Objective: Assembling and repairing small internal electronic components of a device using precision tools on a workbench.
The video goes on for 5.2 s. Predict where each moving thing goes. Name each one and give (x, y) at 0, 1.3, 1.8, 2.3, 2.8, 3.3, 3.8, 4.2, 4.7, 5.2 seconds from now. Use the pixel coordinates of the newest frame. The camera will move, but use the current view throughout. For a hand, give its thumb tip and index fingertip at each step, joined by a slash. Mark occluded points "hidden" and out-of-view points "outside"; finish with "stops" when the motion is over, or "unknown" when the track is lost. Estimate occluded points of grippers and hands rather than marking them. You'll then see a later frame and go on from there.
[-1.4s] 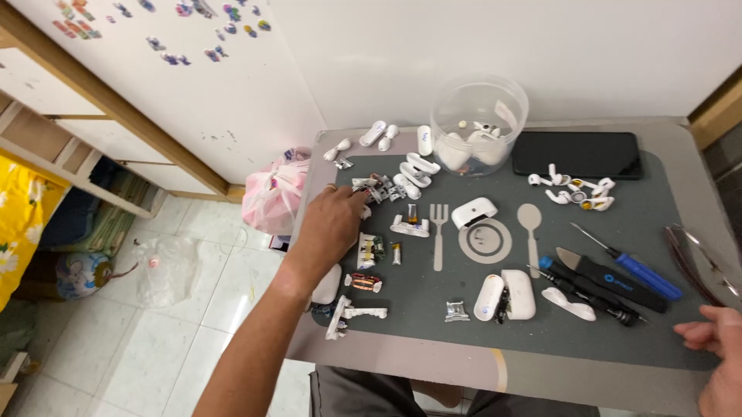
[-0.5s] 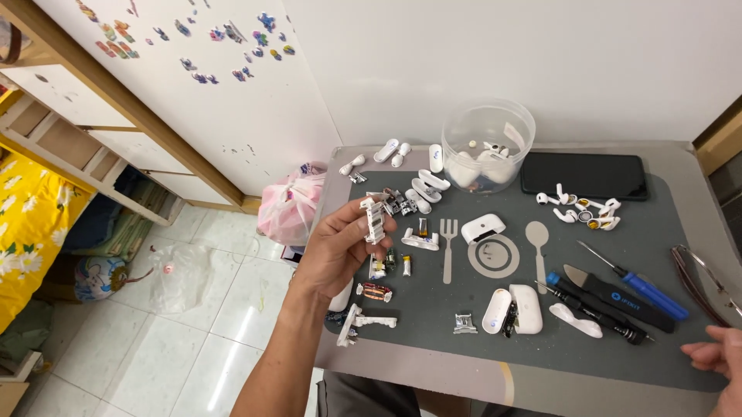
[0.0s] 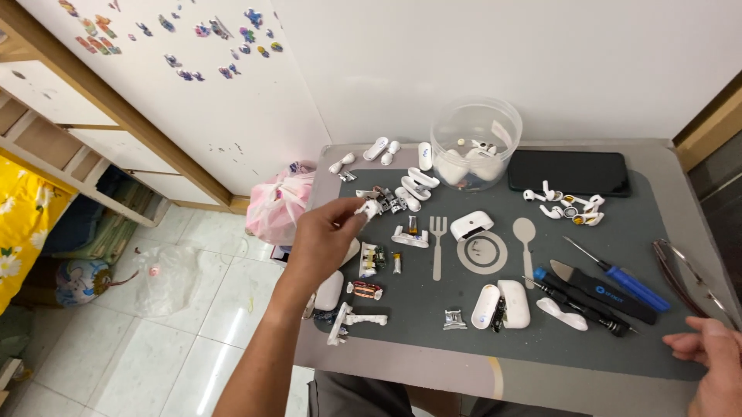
white oval charging case insert with blue mark: (409, 237) (409, 237) (412, 233) (400, 241) (403, 243) (397, 245) (396, 249) (436, 307) (462, 340) (469, 354)
left hand: (363, 217)/(365, 204) (364, 246)/(371, 232) (402, 235)/(412, 225) (407, 251)/(412, 238) (388, 251)/(407, 229) (380, 242)/(394, 231) (381, 240)/(393, 238) (435, 301)/(434, 295) (438, 340)/(454, 338) (455, 357)/(459, 339)
right hand: (710, 321)/(688, 320) (721, 327)/(700, 323) (715, 324)/(701, 319) (714, 323)/(696, 321) (718, 325)/(694, 323) (716, 323)/(693, 320) (714, 322)/(692, 320) (566, 351)/(568, 318) (455, 364)/(471, 329) (467, 377)/(470, 346)

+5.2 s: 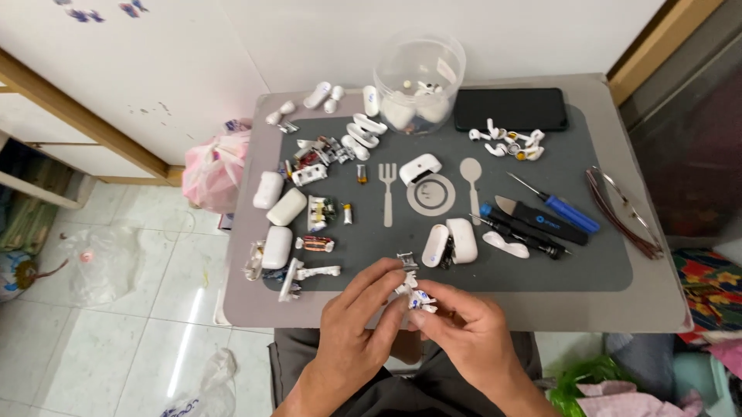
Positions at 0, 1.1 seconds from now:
white oval charging case insert with blue mark: (415, 293) (474, 308)
left hand: (400, 296)/(403, 278) (466, 305)/(470, 291)
right hand: (416, 317)/(419, 287) (479, 322)/(473, 292)

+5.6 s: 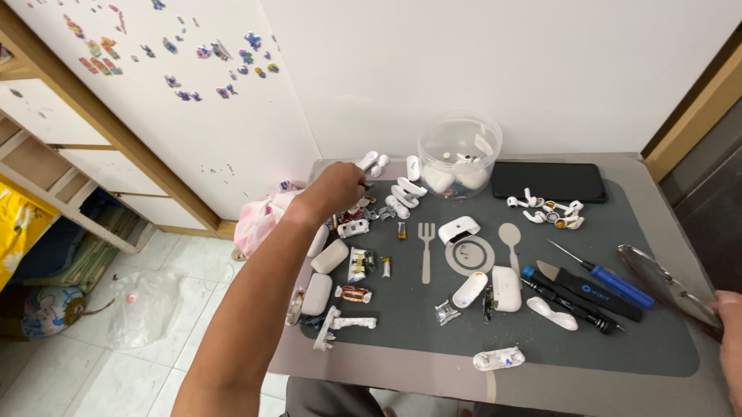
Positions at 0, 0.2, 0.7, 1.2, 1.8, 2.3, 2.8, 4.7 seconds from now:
left hand: (355, 186)/(354, 196) (358, 186)/(369, 191) (377, 215)/(367, 200) (359, 193)/(372, 182) (368, 201)/(373, 207) (376, 215)/(378, 195) (353, 212)/(378, 192) (399, 293)/(391, 280)
right hand: (721, 293)/(714, 323) (711, 294)/(700, 297) (706, 301)/(696, 313) (710, 296)/(697, 302) (716, 295)/(710, 293) (726, 294)/(711, 289) (724, 293)/(714, 286) unknown

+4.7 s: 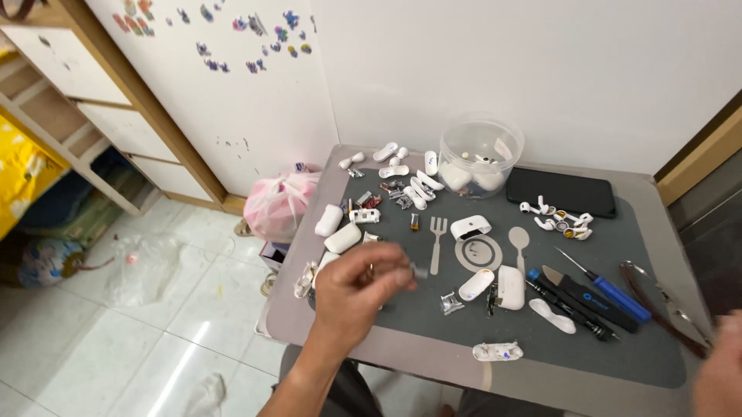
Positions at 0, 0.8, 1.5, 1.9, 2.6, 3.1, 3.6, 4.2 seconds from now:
small dark gray metal plate: (417, 272) (424, 342) outside (454, 393) (451, 331) (455, 335) (449, 333) (448, 337)
left hand: (407, 273)/(402, 260) (413, 348)/(409, 321) outside (447, 332)/(452, 321) (450, 338)/(447, 326) (455, 340)/(451, 332) (450, 336)/(452, 323) (449, 349)/(448, 320)

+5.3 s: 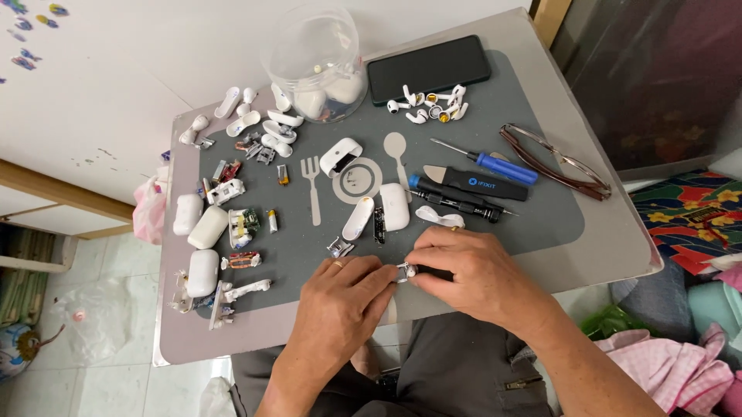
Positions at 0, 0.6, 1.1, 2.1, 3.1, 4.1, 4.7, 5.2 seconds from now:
white oval charging case insert with blue mark: (405, 272) (396, 277) (386, 278) (386, 281) (382, 268) stops
small dark gray metal plate: (399, 272) (390, 277) (387, 278) (387, 281) (383, 267) stops
small dark battery with orange tape: (283, 175) (283, 175) (283, 175) (283, 175) (283, 175) (281, 169) (220, 201) (228, 230)
left hand: (392, 280)/(395, 270) (378, 296)/(372, 273) (340, 260)/(321, 231) (379, 294)/(368, 272) (371, 282)/(361, 267) (268, 174)/(274, 176) (225, 207)/(223, 187) (228, 236)/(220, 218)
right hand: (414, 273)/(411, 263) (406, 278)/(396, 259) (404, 278)/(396, 257) (478, 249)/(467, 247) (641, 188)/(635, 195) (614, 157)/(609, 160) (621, 158)/(616, 166) (617, 154)/(613, 156)

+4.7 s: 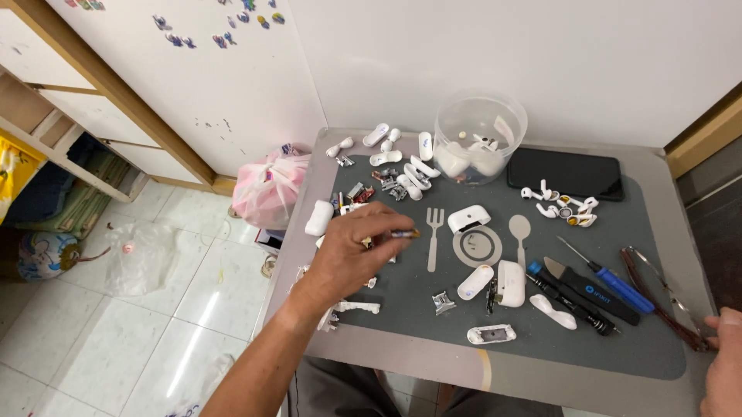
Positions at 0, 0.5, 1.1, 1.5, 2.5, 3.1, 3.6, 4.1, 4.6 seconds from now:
small dark battery with orange tape: (405, 234) (420, 266) (446, 295) (473, 324) (514, 314) (517, 331) (508, 330) (509, 330) (510, 322)
left hand: (409, 242)/(417, 226) (417, 270)/(427, 257) (449, 304)/(457, 285) (462, 311)/(489, 321) (507, 323)/(522, 308) (505, 336)/(515, 322) (502, 337)/(501, 328) (501, 338)/(502, 325) (505, 331)/(504, 318)
right hand: (723, 312)/(710, 316) (727, 311)/(720, 310) (561, 355)/(561, 334) (487, 330)/(486, 314) (549, 319)/(543, 307) (520, 332)/(523, 325) stops

